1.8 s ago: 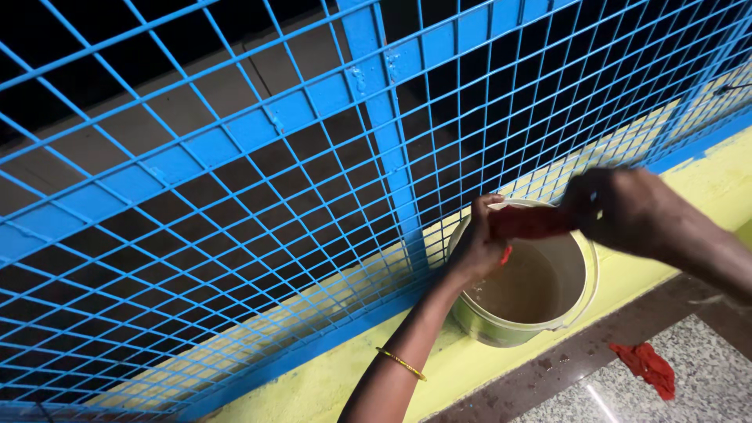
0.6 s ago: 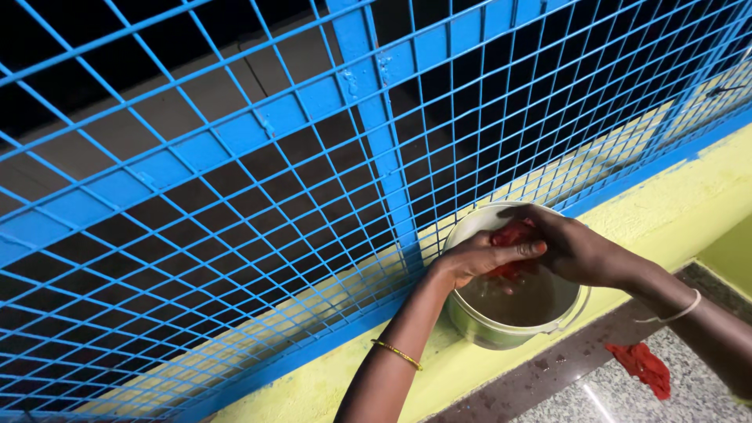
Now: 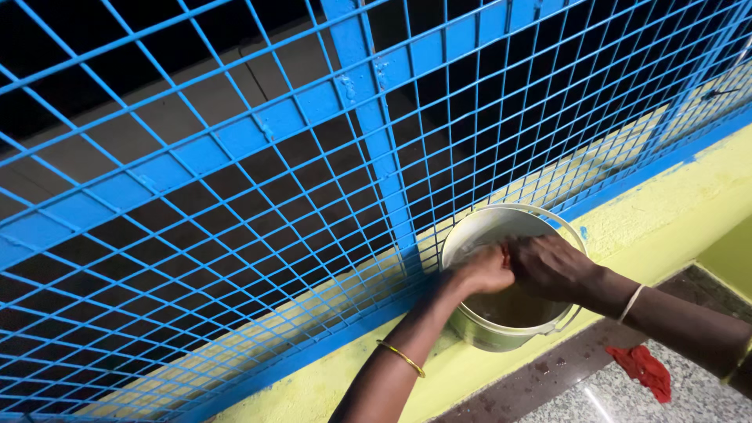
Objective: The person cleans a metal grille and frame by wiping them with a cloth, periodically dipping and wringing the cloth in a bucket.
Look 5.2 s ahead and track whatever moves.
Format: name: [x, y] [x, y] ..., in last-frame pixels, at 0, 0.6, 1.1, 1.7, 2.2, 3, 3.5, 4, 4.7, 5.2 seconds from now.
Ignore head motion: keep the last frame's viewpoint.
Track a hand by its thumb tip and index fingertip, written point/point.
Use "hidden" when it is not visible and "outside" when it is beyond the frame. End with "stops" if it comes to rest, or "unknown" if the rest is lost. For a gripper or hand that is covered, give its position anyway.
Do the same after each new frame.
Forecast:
red cloth: [508, 254] [513, 248] [501, 263] [505, 254] [495, 241] [503, 253] [509, 243] [438, 250] [247, 296] [186, 346]
left hand: [507, 272]/[506, 270] [498, 248]/[504, 228] [505, 279]/[497, 269] [483, 257]/[489, 228] [495, 257]/[485, 239] [483, 271]/[481, 241] [490, 242]/[494, 206] [427, 280]/[418, 268] [182, 328]/[191, 320] [136, 340]/[129, 329]
right hand: [519, 279]/[517, 262] [518, 258]/[504, 245] [506, 259]/[507, 242] [516, 272]/[506, 266] [508, 251]/[496, 215] [513, 270]/[493, 216] [507, 260]/[487, 230] [464, 251]/[450, 238] [266, 268]/[265, 252] [171, 320]/[172, 298]

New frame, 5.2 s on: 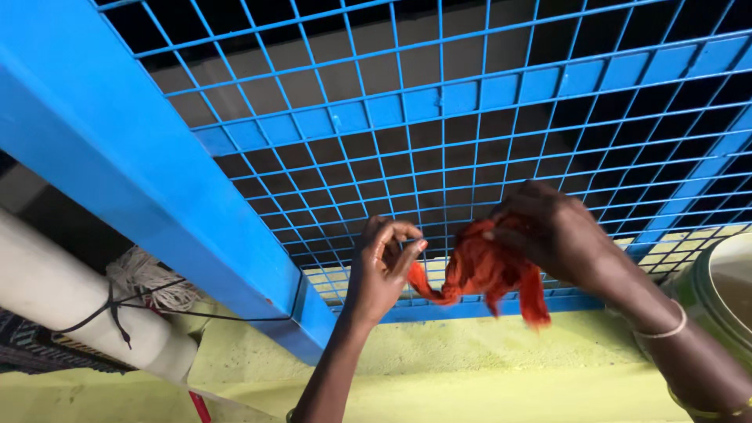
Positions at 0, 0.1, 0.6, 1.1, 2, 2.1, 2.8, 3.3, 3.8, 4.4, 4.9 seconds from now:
red cloth: [488, 266] [461, 252] [473, 244] [416, 210] [409, 151] [407, 155] [474, 167] [458, 138] [666, 136] [618, 135] [658, 181]
left hand: [432, 248]/[425, 237] [438, 250]/[427, 228] [439, 269]/[428, 248] [408, 203]/[405, 178] [340, 143]/[305, 108] [338, 145]/[305, 109] [397, 172]/[373, 119] [389, 154]/[366, 111] [514, 143]/[505, 95] [531, 132]/[531, 89] [528, 135]/[536, 90]
right hand: [494, 238]/[496, 220] [482, 240]/[481, 220] [500, 209]/[503, 200] [424, 216]/[407, 192] [394, 172]/[367, 125] [394, 198]/[366, 142] [457, 181]/[465, 167] [434, 171]/[423, 151] [615, 167]/[645, 159] [601, 177]/[612, 162] [636, 214]/[649, 187]

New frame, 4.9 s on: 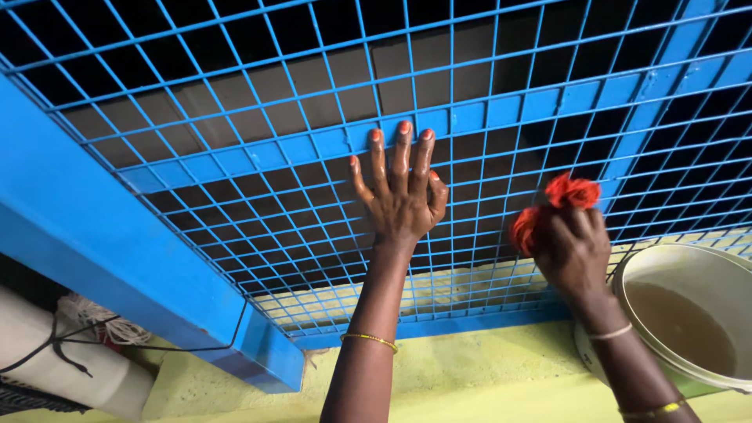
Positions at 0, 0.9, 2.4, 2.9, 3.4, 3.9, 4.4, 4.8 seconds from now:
red cloth: [557, 207] [541, 171] [419, 168] [428, 182] [425, 221] [414, 217] [276, 222] [516, 187]
left hand: [431, 169]/[429, 132] [420, 176]/[421, 137] [410, 192]/[382, 159] [306, 197]/[258, 177] [291, 206]/[277, 182] [313, 244]/[257, 224] [315, 253]/[276, 223] [293, 248]/[265, 224]
right hand: [543, 237]/[548, 213] [528, 197]/[529, 174] [400, 200]/[396, 176] [402, 217]/[404, 188] [432, 240]/[409, 239] [411, 238]/[378, 228] [288, 238]/[250, 238] [535, 222]/[493, 207]

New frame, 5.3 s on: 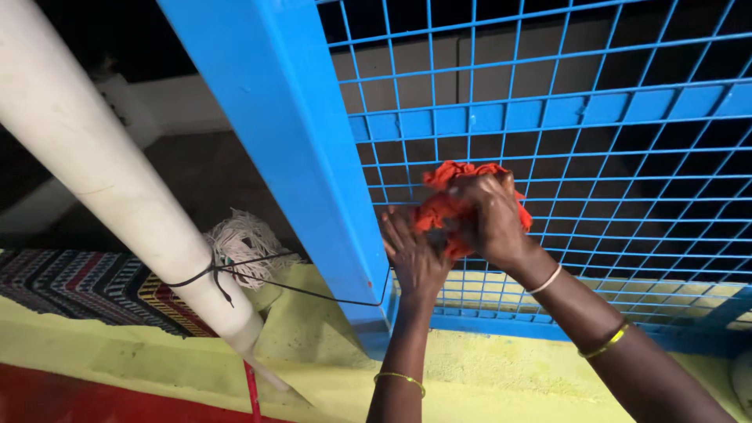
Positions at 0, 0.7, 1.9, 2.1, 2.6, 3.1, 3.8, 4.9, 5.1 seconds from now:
red cloth: [468, 202] [593, 263] [445, 217] [481, 115] [472, 281] [586, 65] [546, 285] [579, 267] [649, 251]
left hand: [452, 243]/[409, 217] [446, 238]/[407, 216] [445, 299]/[439, 269] [435, 257]/[416, 235] [462, 302]/[437, 256] [511, 180]/[495, 144] [559, 295]/[563, 266] [573, 283]/[583, 244] [635, 230]/[667, 183]
right hand: [455, 222]/[458, 196] [595, 287]/[584, 259] [494, 235]/[478, 245] [516, 163]/[483, 151] [479, 305]/[465, 299] [614, 111]/[604, 77] [570, 306]/[549, 290] [621, 289]/[580, 284] [668, 246]/[641, 236]

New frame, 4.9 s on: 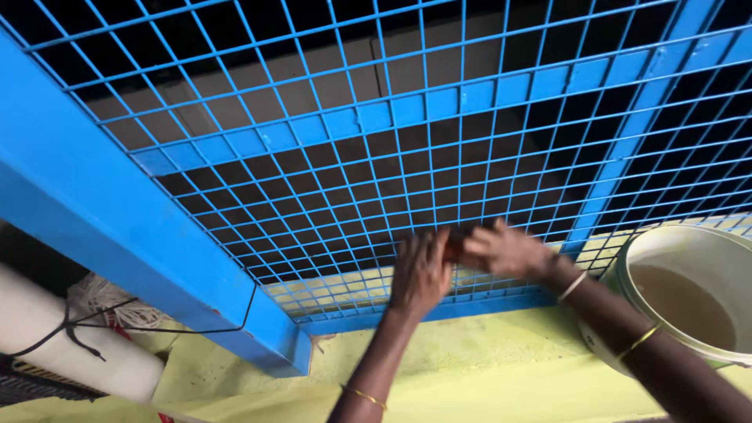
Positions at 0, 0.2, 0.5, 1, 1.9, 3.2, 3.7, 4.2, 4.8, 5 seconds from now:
red cloth: [456, 247] [480, 228] [495, 145] [497, 191] [568, 253] [375, 223] [509, 211] [370, 283] [332, 271] [346, 297]
left hand: [446, 264]/[444, 228] [463, 211]/[470, 168] [485, 165]/[484, 125] [485, 225]/[491, 194] [530, 258]/[536, 244] [346, 227]/[333, 209] [371, 218]/[366, 210] [360, 301]/[350, 283] [327, 298]/[318, 282] [320, 293]/[332, 276]
right hand: [492, 260]/[458, 262] [501, 219]/[480, 214] [499, 149]/[485, 128] [496, 255]/[507, 218] [557, 261]/[549, 247] [394, 238]/[380, 224] [478, 214]/[514, 186] [373, 318]/[350, 282] [332, 293]/[326, 289] [350, 301]/[336, 309]

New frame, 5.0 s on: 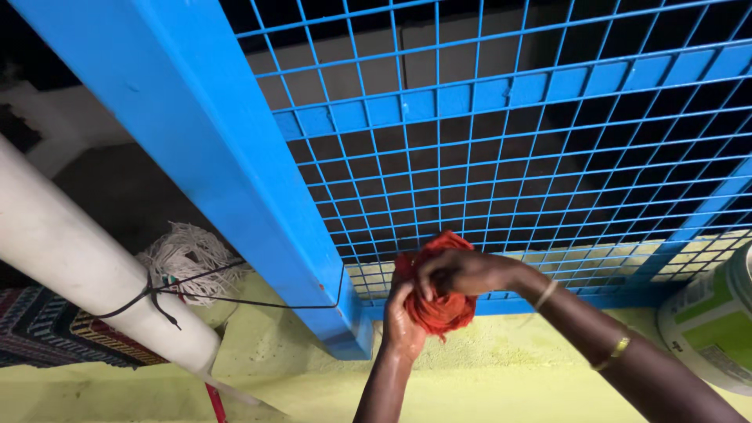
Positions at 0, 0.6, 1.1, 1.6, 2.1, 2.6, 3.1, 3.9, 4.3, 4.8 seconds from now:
red cloth: [437, 288] [414, 270] [424, 254] [382, 256] [403, 283] [504, 269] [508, 242] [512, 277] [613, 215] [643, 242]
left hand: [405, 282]/[416, 265] [404, 272]/[395, 255] [373, 279]/[369, 273] [369, 284]/[366, 278] [378, 288]/[375, 285] [463, 263]/[462, 255] [518, 195]/[532, 164] [551, 221]/[544, 172] [548, 202]/[530, 166] [542, 205]/[550, 171]
right hand: [446, 292]/[430, 299] [437, 281]/[411, 251] [453, 263]/[428, 263] [386, 291]/[364, 268] [417, 310]/[397, 308] [526, 297]/[495, 283] [507, 246]/[518, 239] [515, 293]/[513, 285] [577, 238]/[594, 224] [608, 249]/[624, 223]

